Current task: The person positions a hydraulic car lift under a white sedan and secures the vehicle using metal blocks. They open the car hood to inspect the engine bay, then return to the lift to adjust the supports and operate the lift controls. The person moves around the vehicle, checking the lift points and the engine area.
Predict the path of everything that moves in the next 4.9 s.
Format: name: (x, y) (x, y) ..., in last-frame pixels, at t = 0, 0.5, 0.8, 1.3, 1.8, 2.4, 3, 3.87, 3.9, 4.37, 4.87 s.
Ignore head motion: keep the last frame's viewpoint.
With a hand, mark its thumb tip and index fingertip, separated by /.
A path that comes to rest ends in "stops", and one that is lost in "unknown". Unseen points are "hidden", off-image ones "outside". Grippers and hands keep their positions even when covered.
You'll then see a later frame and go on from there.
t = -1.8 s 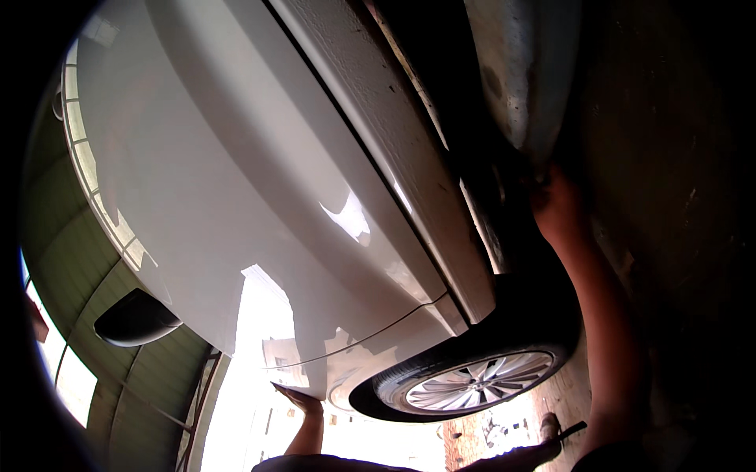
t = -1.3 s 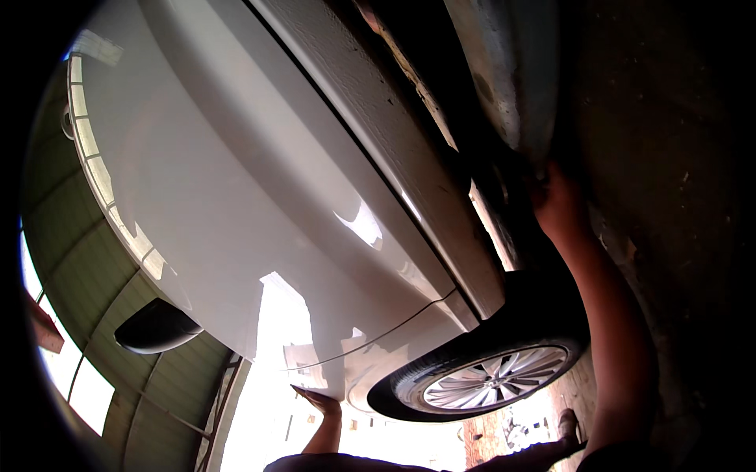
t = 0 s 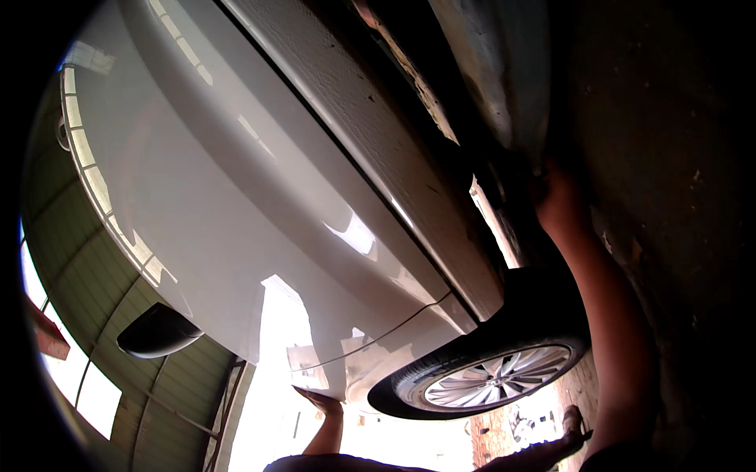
white car hood: hidden hidden hidden (359, 354) (359, 354) (359, 354) (359, 354) (414, 296) stops
blue-gray lift arm: (506, 77) (505, 71) (72, 314) (37, 249) (37, 249) (37, 249) hidden hidden hidden hidden hidden
right hand: (526, 175)/(535, 153) (529, 179)/(539, 155) (545, 194)/(565, 163) (550, 322)/(571, 308) (525, 400)/(531, 388) outside (458, 432)/(465, 430) (463, 365)/(479, 363) (462, 367)/(477, 365) (462, 374)/(472, 369) (462, 378)/(473, 373)

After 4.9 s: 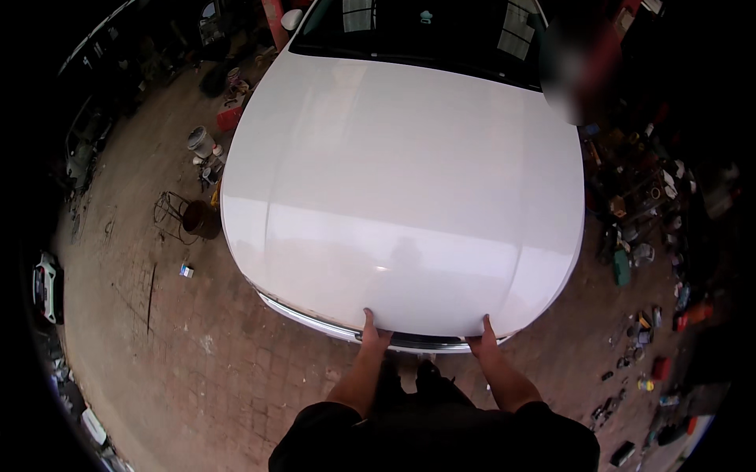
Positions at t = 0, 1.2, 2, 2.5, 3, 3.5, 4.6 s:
white car hood: (404, 201) (582, 92) (464, 37) (449, 12) outside outside outside
hood prop rod with yellow grip: hidden (390, 282) (344, 247) (321, 237) (416, 136) (606, 145) (616, 177)
right hand: (486, 316)/(476, 319) (551, 117)/(554, 101) (359, 259)/(367, 252) (333, 237)/(346, 242) (432, 172)/(438, 187) (579, 184)/(561, 199) (554, 240)/(575, 241)

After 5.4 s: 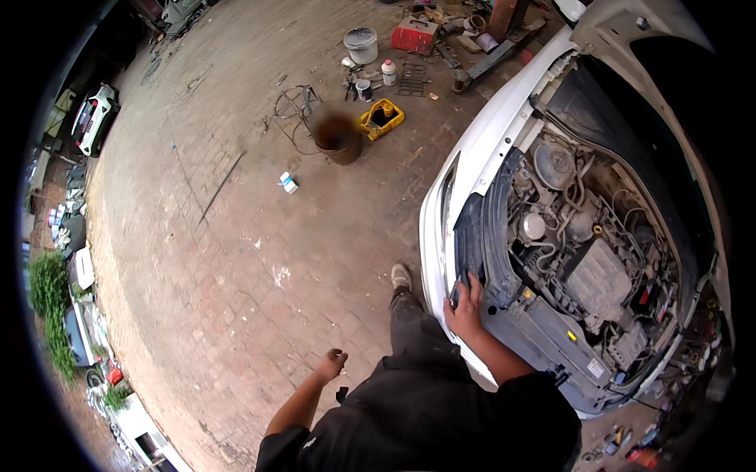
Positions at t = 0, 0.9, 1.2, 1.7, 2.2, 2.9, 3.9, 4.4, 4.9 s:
round rubber lift pad with metal stem: (462, 81) (462, 81) (462, 81) (462, 81) (461, 76) (486, 65) (475, 66) (472, 79) (462, 100)
rusty metal spacer cylinder: hidden hidden hidden hidden hidden (443, 80) (433, 63) stops
left hand: (346, 355)/(340, 353) (336, 117)/(331, 123) (404, 84)/(400, 89) (446, 76)/(446, 79) (452, 79)/(450, 78) (451, 66)/(452, 61) (472, 59)/(473, 66) (463, 73)/(465, 79) (439, 66)/(441, 67)
right hand: (450, 300)/(461, 282) (434, 113)/(448, 105) (438, 89)/(450, 91) (451, 82)/(469, 79) (454, 81)/(470, 75) (488, 61)/(490, 69) (467, 64)/(488, 68) (467, 76)/(483, 81) (458, 91)/(470, 110)

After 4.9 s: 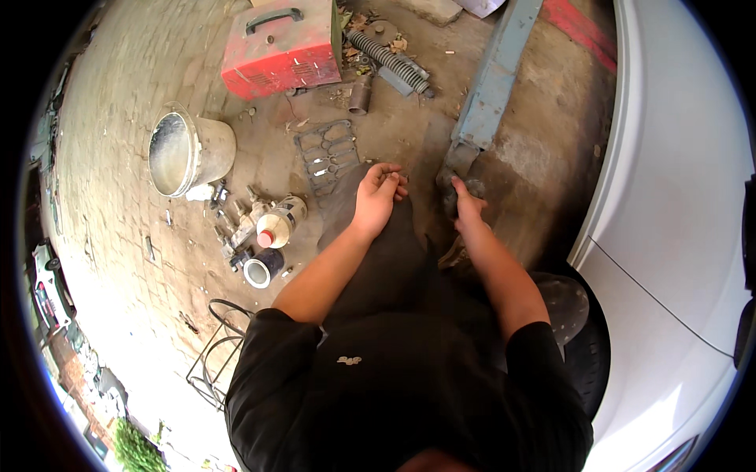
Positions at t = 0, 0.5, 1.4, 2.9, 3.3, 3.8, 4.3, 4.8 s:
blue-gray lift arm: (494, 77) (490, 83) (533, 86) (598, 164) (596, 168) (603, 180) stops
round rubber lift pad with metal stem: (463, 191) (456, 185) (517, 208) hidden hidden hidden hidden hidden
left hand: (398, 175)/(402, 169) (429, 178)/(423, 167) (510, 238)/(494, 226) (576, 207)/(572, 207) (573, 217)/(569, 219) (571, 235)/(568, 234) (571, 223)/(566, 226) (570, 225)/(566, 228)
right hand: (452, 180)/(479, 200) (450, 181)/(480, 202) (646, 285)/(655, 275) (665, 350)/(695, 334) (666, 348)/(696, 334) (663, 330)/(695, 319) (665, 326)/(698, 311) (663, 336)/(696, 323)

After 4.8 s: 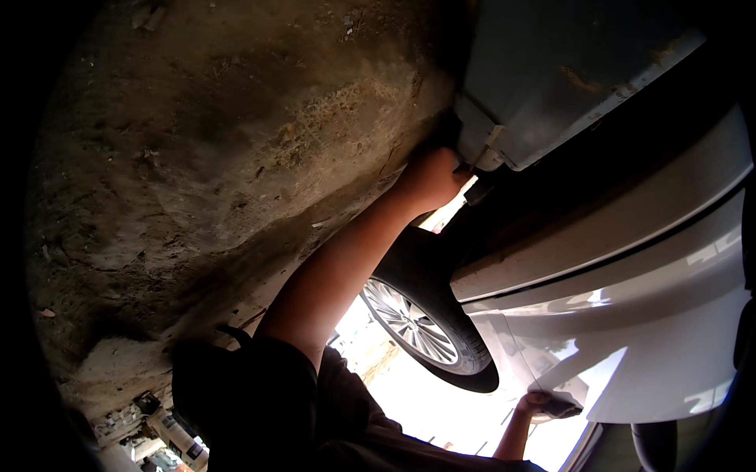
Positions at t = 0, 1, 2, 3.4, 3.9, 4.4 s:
blue-gray lift arm: (555, 83) (480, 44) hidden hidden hidden hidden
left hand: (463, 175)/(452, 167) (514, 183)/(511, 178) unknown
right hand: (551, 391)/(577, 406) (547, 390)/(571, 402) (535, 399)/(556, 396) unknown

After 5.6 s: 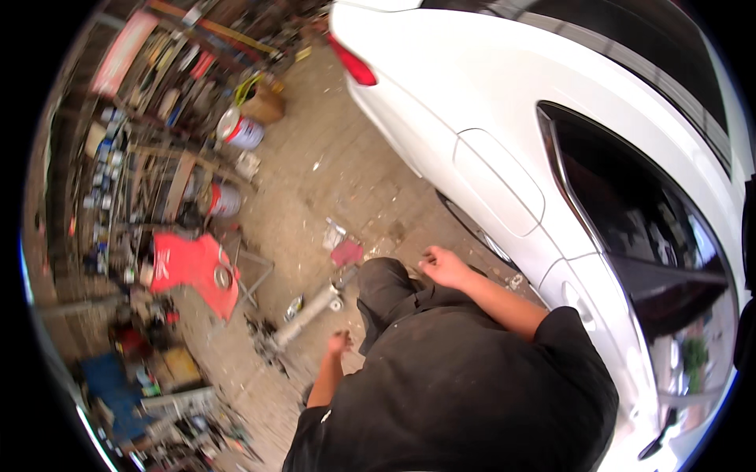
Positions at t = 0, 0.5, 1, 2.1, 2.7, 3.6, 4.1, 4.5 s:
worn gray lift arm with round pad: (499, 351) (499, 351) (499, 351) (499, 351) (509, 341) (535, 321) (539, 292) (539, 291)
left hand: (346, 329)/(348, 332) (309, 166)/(306, 163) (438, 137)/(426, 91) (449, 255)/(457, 250) (487, 263)/(495, 262) (507, 230)/(528, 225) (509, 237)/(531, 229) (508, 233)/(530, 223)
right hand: (421, 263)/(426, 255) (428, 303)/(435, 306) (384, 350)/(382, 354) (446, 303)/(439, 310) (468, 291)/(463, 296) (532, 253)/(532, 251) (535, 254)/(538, 247) (536, 268)/(540, 264)

